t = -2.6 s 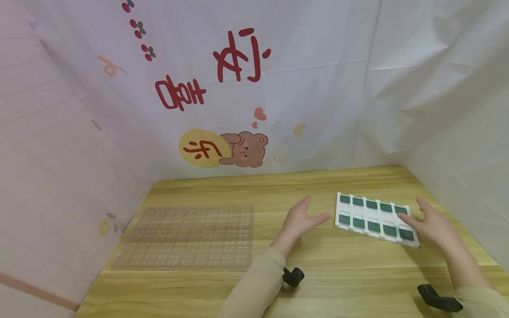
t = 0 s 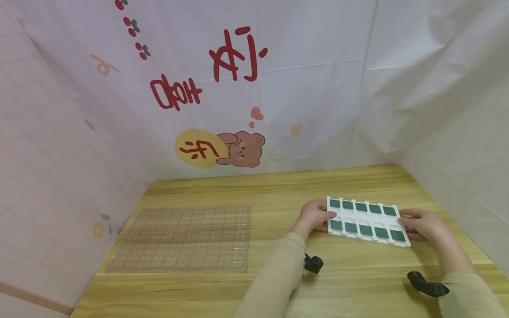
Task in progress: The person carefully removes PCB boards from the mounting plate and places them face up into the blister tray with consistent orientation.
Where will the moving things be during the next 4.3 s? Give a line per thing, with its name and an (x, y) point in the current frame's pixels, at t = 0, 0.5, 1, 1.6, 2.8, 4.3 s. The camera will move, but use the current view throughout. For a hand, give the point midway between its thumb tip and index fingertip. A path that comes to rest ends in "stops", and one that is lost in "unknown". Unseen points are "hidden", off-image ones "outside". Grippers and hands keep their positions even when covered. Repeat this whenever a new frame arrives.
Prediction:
white plastic mounting plate: (367, 221) (362, 222) (358, 224) (348, 225) (330, 225) (309, 226)
small green PCB board: (335, 203) (330, 205) (327, 207) (318, 208) (300, 209) (280, 212)
small green PCB board: (336, 225) (333, 227) (328, 229) (320, 231) (303, 233) (281, 235)
left hand: (335, 211) (328, 213) (322, 213) (314, 216) (297, 217) (275, 223)

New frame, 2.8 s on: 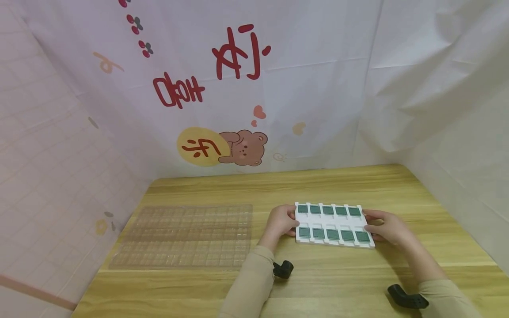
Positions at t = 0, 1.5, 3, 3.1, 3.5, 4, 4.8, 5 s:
white plastic mounting plate: (332, 224) (310, 225) (296, 229) stops
small green PCB board: (302, 208) (282, 212) (268, 215) stops
small green PCB board: (305, 232) (283, 234) (269, 240) stops
left hand: (298, 217) (277, 222) (261, 233) (261, 233) (260, 233) (262, 218) (267, 213) (267, 213)
right hand: (366, 222) (343, 222) (327, 224) (327, 224) (327, 222) (325, 217) (319, 215) (319, 215)

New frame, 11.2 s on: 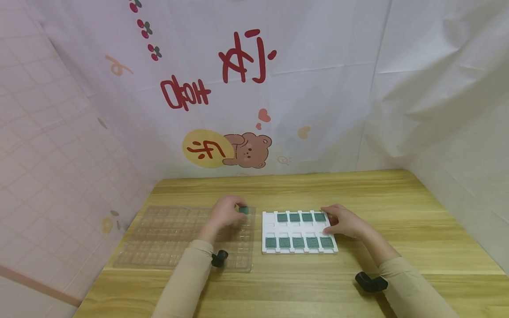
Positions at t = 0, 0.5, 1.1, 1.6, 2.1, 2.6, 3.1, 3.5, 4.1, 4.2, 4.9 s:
small green PCB board: (243, 210) (231, 207) (226, 209) (225, 212) (225, 212) (225, 213) (226, 213) (226, 214) hidden hidden hidden
left hand: (246, 213) (235, 208) (227, 211) (226, 212) (226, 213) (226, 213) (226, 212) (229, 208) (238, 205) (240, 205) (259, 210)

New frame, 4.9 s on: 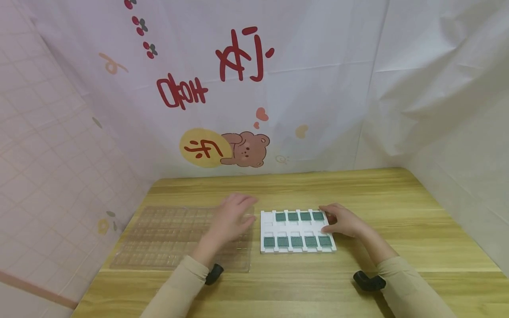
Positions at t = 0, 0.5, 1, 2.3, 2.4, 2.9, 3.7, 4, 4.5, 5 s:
left hand: (257, 210) (268, 224) (272, 234) (269, 247) (269, 247) (268, 247) (268, 247) (269, 246) (269, 244) (266, 241)

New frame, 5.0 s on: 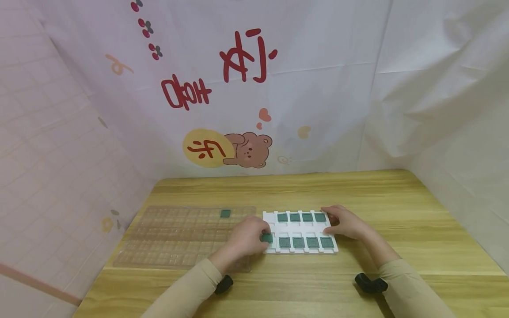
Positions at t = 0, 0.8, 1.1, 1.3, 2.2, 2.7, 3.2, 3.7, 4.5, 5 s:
small green PCB board: (266, 238) (248, 215) (240, 208) (238, 205) (236, 204) (237, 208) (236, 211) stops
left hand: (267, 241) (250, 219) (243, 211) (241, 209) (239, 208) (239, 211) (238, 214) (238, 214) (238, 214) (239, 210)

